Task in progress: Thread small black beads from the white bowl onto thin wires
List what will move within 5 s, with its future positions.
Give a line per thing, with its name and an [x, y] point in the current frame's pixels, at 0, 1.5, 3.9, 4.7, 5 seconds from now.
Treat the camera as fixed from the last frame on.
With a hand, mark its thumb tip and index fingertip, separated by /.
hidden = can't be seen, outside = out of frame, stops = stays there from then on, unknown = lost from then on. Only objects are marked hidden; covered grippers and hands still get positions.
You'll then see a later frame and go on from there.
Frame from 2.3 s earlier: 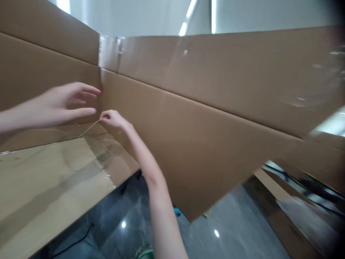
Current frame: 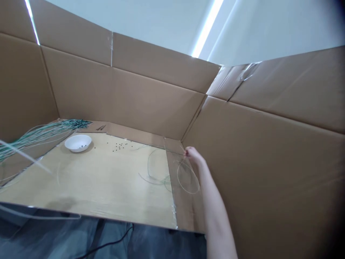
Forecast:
thin green wire: hidden [144, 186] [142, 165] [143, 160] [141, 161]

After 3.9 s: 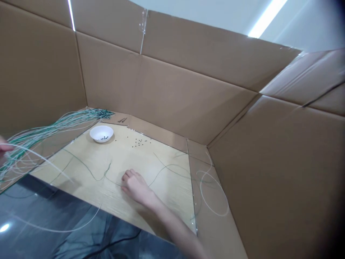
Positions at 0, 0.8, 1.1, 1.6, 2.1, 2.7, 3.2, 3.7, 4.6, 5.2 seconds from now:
thin white wire: hidden hidden hidden [119, 199] [125, 217] [103, 231] [109, 255] [126, 201] [97, 236] [106, 245]
thin green wire: hidden hidden hidden [110, 174] [66, 179] [142, 211] [148, 249] [136, 239] [128, 223] [139, 201]
thin green wire: [162, 170] [170, 174] [162, 176] stops
right hand: [120, 186]/[122, 180] [225, 162]/[224, 162] [236, 145]/[244, 143] [108, 185]/[113, 167] [115, 188]/[109, 175] [111, 185]/[114, 201] [80, 226]/[80, 253] [93, 205]/[97, 195] [146, 185]/[135, 199] [135, 188]/[120, 177]

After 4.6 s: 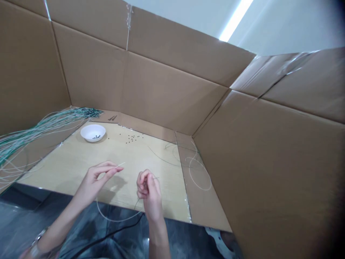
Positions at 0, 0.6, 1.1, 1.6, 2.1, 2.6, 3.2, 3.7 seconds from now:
thin white wire: [111, 219] [123, 221] [110, 217] [68, 175] [126, 170] [126, 185] [127, 166] [131, 176]
thin green wire: [137, 203] [145, 184] [139, 177] [143, 183] [145, 181] [129, 174] [123, 182] [154, 171]
left hand: [117, 170]/[122, 172] [136, 180]/[137, 189] [113, 164]/[110, 172] [56, 144]/[57, 152] [125, 172]/[123, 186] [123, 184]/[124, 197] [120, 170]/[127, 171] [129, 179]/[130, 188]
right hand: [149, 171]/[140, 184] [140, 174]/[125, 167] [174, 173]/[157, 167] [260, 184]/[246, 181] [145, 158]/[137, 164] [144, 145]/[135, 153] [138, 165]/[125, 155] [135, 167]/[116, 163]

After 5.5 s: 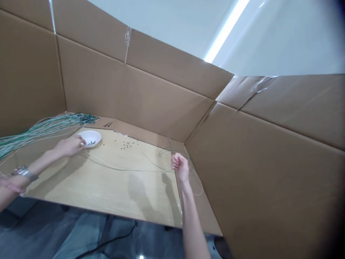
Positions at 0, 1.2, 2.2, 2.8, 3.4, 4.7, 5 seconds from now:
thin white wire: [129, 170] [138, 173] [116, 183] [117, 182] [130, 156] [126, 157] [124, 160]
thin green wire: [111, 167] [98, 151] [108, 180] [108, 179] [128, 161] stops
small black bead: hidden hidden [124, 147] [124, 144] [149, 139] stops
right hand: [177, 152]/[171, 151] [141, 169]/[133, 179] [121, 148]/[122, 146] [123, 142]/[124, 141] [148, 139]/[151, 136] [149, 140]/[150, 140] [147, 139]/[148, 141]

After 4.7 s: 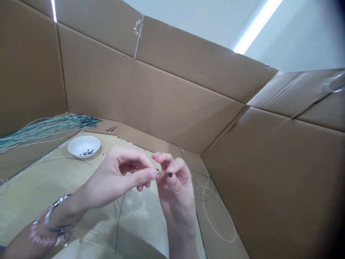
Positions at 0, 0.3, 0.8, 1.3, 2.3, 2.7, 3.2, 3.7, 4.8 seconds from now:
thin white wire: [116, 212] [111, 220] [111, 220] [110, 222] [120, 217] [121, 216] [118, 220] [128, 222] [127, 221]
thin green wire: [119, 227] [116, 224] [115, 224] [115, 225] [119, 226] [126, 227] [118, 227] [115, 227] [114, 228]
left hand: [159, 173]/[155, 184] [159, 173]/[158, 187] [159, 171]/[157, 185] [159, 170]/[156, 181] [161, 184]/[160, 184] [164, 174]/[161, 179] [162, 170]/[160, 176] [160, 171]/[158, 178] [161, 174]/[158, 180]
right hand: [168, 175]/[169, 175] [163, 172]/[163, 173] [164, 175]/[165, 171] [163, 174]/[165, 170] [159, 175]/[169, 179] [161, 172]/[172, 179] [163, 172]/[174, 175] [166, 176]/[165, 173] [165, 176]/[167, 173]

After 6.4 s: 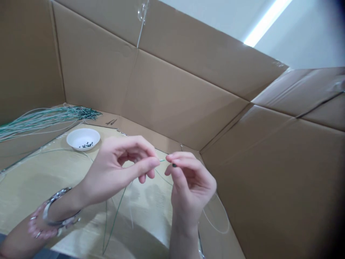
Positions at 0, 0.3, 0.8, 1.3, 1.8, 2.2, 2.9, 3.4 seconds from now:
thin white wire: [131, 212] [144, 184] [151, 194] [146, 197] [183, 164] [179, 168] [169, 177] [170, 180]
thin green wire: [114, 219] [124, 222] [133, 244] [142, 207] [143, 203] [141, 204] [145, 218] [144, 219]
small black bead: [174, 165] [168, 170] [149, 173] [161, 167] [161, 166] [148, 144] [163, 174] [163, 177]
left hand: [161, 162]/[159, 166] [165, 158]/[162, 162] [161, 151]/[158, 150] [161, 164]/[160, 170] [164, 163]/[162, 171] [149, 145]/[148, 147] [163, 174]/[161, 168] [165, 179]/[165, 173]
right hand: [171, 164]/[173, 163] [163, 168]/[168, 168] [147, 173]/[148, 174] [158, 168]/[157, 171] [165, 165]/[162, 164] [163, 173]/[176, 164] [168, 177]/[168, 179] [169, 182]/[170, 185]

